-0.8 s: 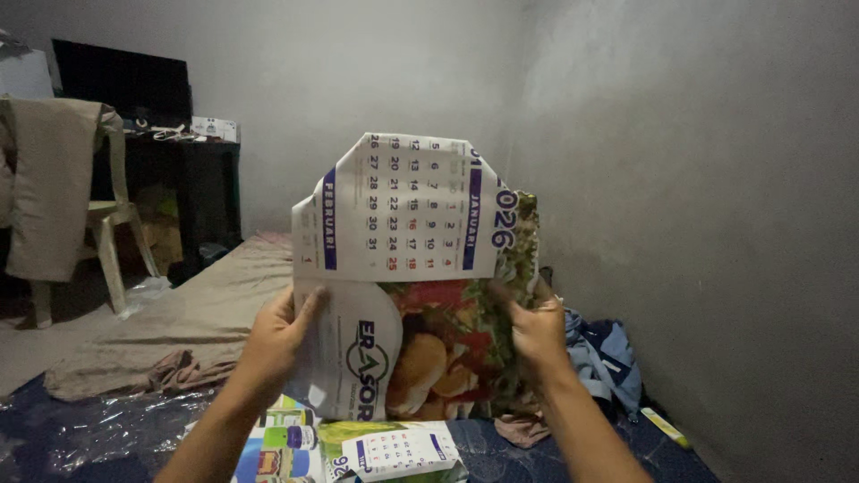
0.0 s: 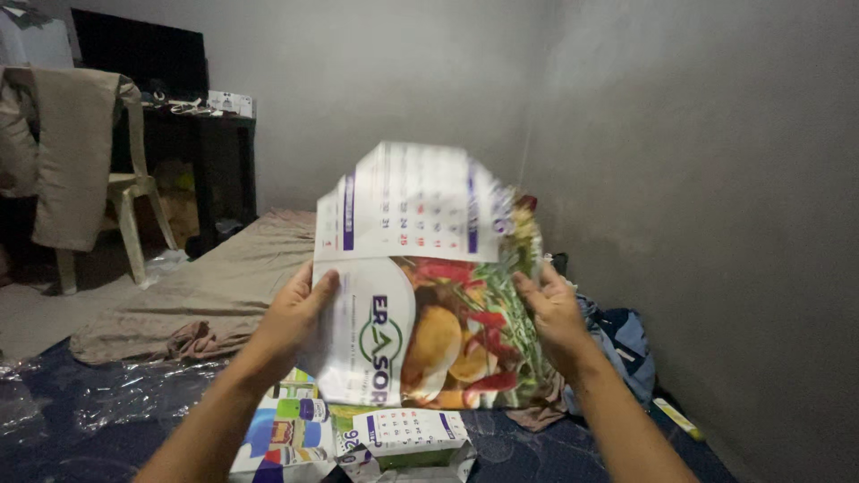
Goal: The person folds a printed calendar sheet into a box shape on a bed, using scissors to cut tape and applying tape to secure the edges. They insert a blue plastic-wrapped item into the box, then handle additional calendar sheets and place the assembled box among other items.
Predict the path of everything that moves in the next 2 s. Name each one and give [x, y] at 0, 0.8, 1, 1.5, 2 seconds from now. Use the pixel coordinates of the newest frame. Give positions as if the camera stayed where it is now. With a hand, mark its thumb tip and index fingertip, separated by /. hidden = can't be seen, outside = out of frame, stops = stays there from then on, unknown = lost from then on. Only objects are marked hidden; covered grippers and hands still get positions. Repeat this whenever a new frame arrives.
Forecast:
folded calendar package with food photo: [427, 278] [502, 410] [504, 432] [495, 410] [495, 410]
left hand: [332, 280]/[348, 273] [432, 408]/[432, 404] [437, 435]/[434, 429] [447, 390]/[437, 367] [381, 311]/[387, 250]
right hand: [517, 284]/[507, 278] [570, 409]/[581, 394] [566, 438]/[573, 424] [525, 399]/[543, 372] [543, 316]/[529, 266]

